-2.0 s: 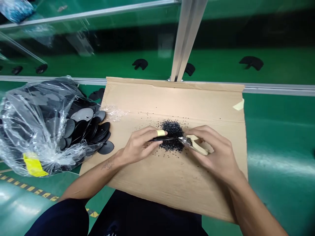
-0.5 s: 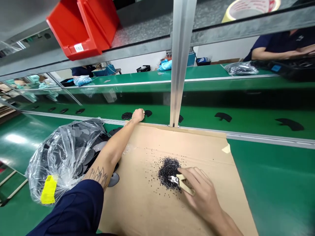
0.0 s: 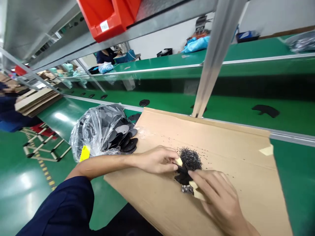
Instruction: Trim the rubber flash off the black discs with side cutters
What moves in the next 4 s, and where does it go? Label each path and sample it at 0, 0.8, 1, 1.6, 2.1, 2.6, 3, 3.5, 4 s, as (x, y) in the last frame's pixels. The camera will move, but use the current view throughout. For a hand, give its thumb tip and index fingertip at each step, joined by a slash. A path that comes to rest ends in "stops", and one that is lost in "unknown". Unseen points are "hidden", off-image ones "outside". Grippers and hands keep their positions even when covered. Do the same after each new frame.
side cutters with yellow handles: (193, 190) (217, 168) (216, 170) (209, 174) (212, 177) (205, 190) (203, 192) stops
notched black disc: (183, 174) (202, 167) (200, 169) (193, 172) (189, 170) (185, 174) (184, 177) stops
round black disc: hidden (136, 128) (160, 152) (184, 167) (183, 169) (182, 173) (180, 176) stops
left hand: (177, 164)/(177, 166) (136, 129)/(132, 130) (160, 147)/(154, 147) (187, 165)/(182, 162) (185, 170)/(188, 167) (188, 178)/(192, 168) (186, 177)/(193, 172) stops
right hand: (200, 181)/(187, 171) (202, 166)/(205, 171) (201, 168)/(205, 174) (195, 172)/(190, 166) (195, 172)/(196, 166) (197, 179)/(193, 178) (197, 183)/(191, 179) (196, 182)/(190, 178) (194, 182)/(190, 179)

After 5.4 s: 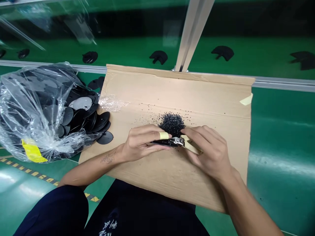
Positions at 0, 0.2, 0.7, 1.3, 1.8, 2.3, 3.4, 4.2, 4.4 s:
side cutters with yellow handles: (185, 143) (184, 143) (184, 143) (186, 143) (205, 148) (186, 142) (189, 145) (190, 139) (190, 138)
notched black disc: (166, 142) (165, 144) (165, 141) (166, 138) (171, 138) (171, 143) (170, 141) (127, 71) (107, 40)
round black disc: (162, 142) (162, 143) (162, 141) (162, 137) (168, 137) (167, 142) (166, 139) (125, 71) (105, 40)
left hand: (171, 149)/(174, 138) (171, 149)/(174, 138) (171, 148)/(173, 136) (169, 142)/(168, 133) (160, 133)/(172, 132) (163, 137)/(174, 135) (158, 133)/(170, 132) (124, 70)/(127, 73) (105, 43)/(110, 46)
right hand: (181, 140)/(177, 131) (181, 140)/(179, 133) (185, 139)/(181, 136) (179, 142)/(179, 137) (190, 142)/(188, 139) (188, 134)/(184, 132) (187, 140)/(182, 133) (193, 134)/(186, 127) (194, 134)/(187, 127)

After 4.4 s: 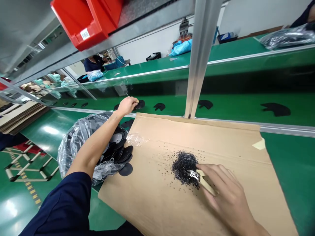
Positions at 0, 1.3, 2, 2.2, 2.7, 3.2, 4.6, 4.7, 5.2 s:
side cutters with yellow handles: (200, 178) (187, 193) (209, 174) (209, 175) (206, 176) (203, 179) (198, 194) (197, 197) (196, 199)
notched black disc: (139, 104) (137, 117) stops
round black disc: (138, 104) (136, 118) stops
notched black disc: (159, 106) (179, 178) (192, 170) (192, 174) (189, 174) (187, 177) (180, 181) (180, 183) (181, 187)
round black disc: hidden hidden (151, 161) (182, 172) (181, 170) (180, 174) (176, 178) (176, 180) (178, 184)
left hand: (137, 103)/(138, 104) (167, 173)/(164, 175) (147, 157)/(154, 160) (172, 166)/(181, 170) (179, 168)/(181, 159) (180, 170)/(180, 158) (185, 184)/(188, 173) (186, 186)/(189, 174) (183, 186)/(191, 178)
right hand: (203, 174)/(195, 166) (191, 183)/(180, 182) (193, 171)/(198, 176) (193, 172)/(195, 175) (191, 175)/(189, 174) (189, 177)/(185, 173) (192, 185)/(187, 184) (192, 186)/(187, 185) (192, 188)/(186, 187)

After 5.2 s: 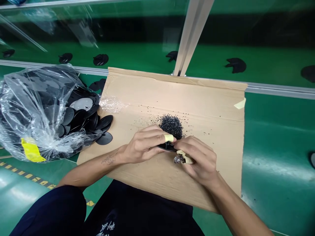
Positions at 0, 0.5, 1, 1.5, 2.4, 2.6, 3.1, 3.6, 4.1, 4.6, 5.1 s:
side cutters with yellow handles: (181, 157) (182, 157) (181, 159) (185, 156) (186, 160) (185, 160) (196, 149) (183, 144) (182, 144) (183, 140) (176, 155)
notched black disc: (167, 147) (166, 149) (166, 151) (167, 147) (162, 158) (164, 159) (163, 142) (163, 141) (165, 142) (169, 141) (168, 141)
round black disc: (164, 146) (163, 148) (163, 150) (163, 146) (154, 158) (151, 157) (158, 141) (159, 139) (161, 140) (164, 139) (165, 140)
left hand: (170, 148)/(179, 140) (169, 148)/(175, 142) (168, 149)/(176, 143) (171, 151)/(176, 141) (169, 154)/(168, 153) (169, 154)/(169, 153) (170, 147)/(171, 137) (168, 145)/(171, 137) (169, 146)/(172, 138) (162, 134)/(171, 135) (166, 140)/(171, 136)
right hand: (179, 148)/(172, 149) (178, 149)/(171, 148) (177, 149)/(172, 148) (178, 149)/(173, 149) (175, 152)/(173, 155) (176, 153)/(172, 155) (183, 142)/(180, 136) (182, 139)/(176, 133) (183, 140)/(177, 137) (188, 136)/(182, 129) (180, 144)/(172, 143)

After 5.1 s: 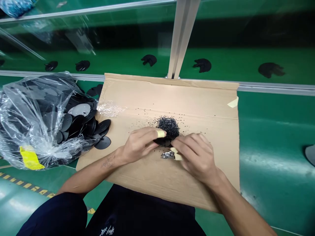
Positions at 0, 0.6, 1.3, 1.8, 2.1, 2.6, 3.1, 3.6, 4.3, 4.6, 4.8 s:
side cutters with yellow handles: (173, 155) (181, 142) (180, 145) (194, 134) (188, 149) (182, 146) (183, 142) (176, 144) (200, 139) (197, 133) (200, 133)
notched black disc: (164, 142) (164, 142) (165, 144) (160, 133) (161, 152) (130, 68) (117, 57) (97, 65) stops
round black disc: (161, 141) (159, 140) (161, 142) (154, 132) (157, 151) (127, 69) (116, 57) (96, 66) stops
notched black disc: (149, 60) (149, 60) (149, 60) (149, 60) (149, 60) (149, 60) (149, 60) (132, 56) (181, 140) (180, 136) (182, 136)
round black disc: hidden hidden hidden hidden hidden hidden hidden hidden (106, 121) (105, 118) (138, 114)
left hand: (162, 141)/(167, 136) (158, 139)/(166, 136) (165, 145)/(169, 139) (165, 136)/(164, 134) (158, 132)/(172, 135) (130, 70)/(134, 73) (127, 62)/(123, 57) (136, 61)/(137, 64) (109, 125)/(105, 120) (101, 117)/(99, 122) (129, 116)/(136, 117)
right hand: (176, 144)/(168, 143) (181, 137)/(175, 133) (184, 138)/(176, 136) (185, 133)/(184, 129) (182, 143)/(178, 146) (185, 139)/(177, 136) (191, 135)/(180, 131) (185, 136)/(174, 129) (184, 132)/(184, 126) (182, 130)/(182, 124) (182, 132)/(186, 134)

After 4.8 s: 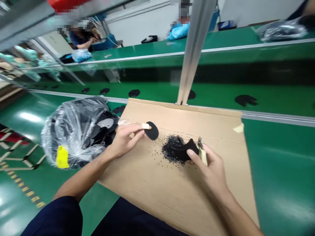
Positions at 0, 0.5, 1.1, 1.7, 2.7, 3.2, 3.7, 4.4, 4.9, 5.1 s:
side cutters with yellow handles: (202, 151) (193, 157) (190, 159) (188, 169) (186, 163) (186, 162) (189, 158) (188, 159) (187, 162) (186, 163)
notched black disc: (185, 150) (178, 157) (174, 156) (171, 162) (168, 158) (168, 157) (168, 153) (173, 156) (173, 160) (172, 161)
round black disc: (152, 130) (171, 155) (169, 155) (167, 161) (165, 157) (164, 156) (164, 152) (169, 154) (169, 158) (168, 159)
left hand: (145, 131)/(150, 132) (172, 150)/(177, 140) (173, 151)/(177, 148) (174, 161)/(176, 155) (171, 159)/(175, 154) (173, 161)/(175, 154) (168, 153)/(170, 150) (165, 152)/(170, 153) (168, 156)/(170, 157) (168, 156)/(170, 158)
right hand: (186, 149)/(190, 152) (179, 154)/(181, 156) (178, 156)/(179, 154) (181, 163)/(177, 160) (182, 158)/(177, 149) (187, 157)/(180, 153) (180, 157)/(179, 149) (186, 155)/(179, 149) (185, 156)/(179, 152) (186, 156)/(180, 153)

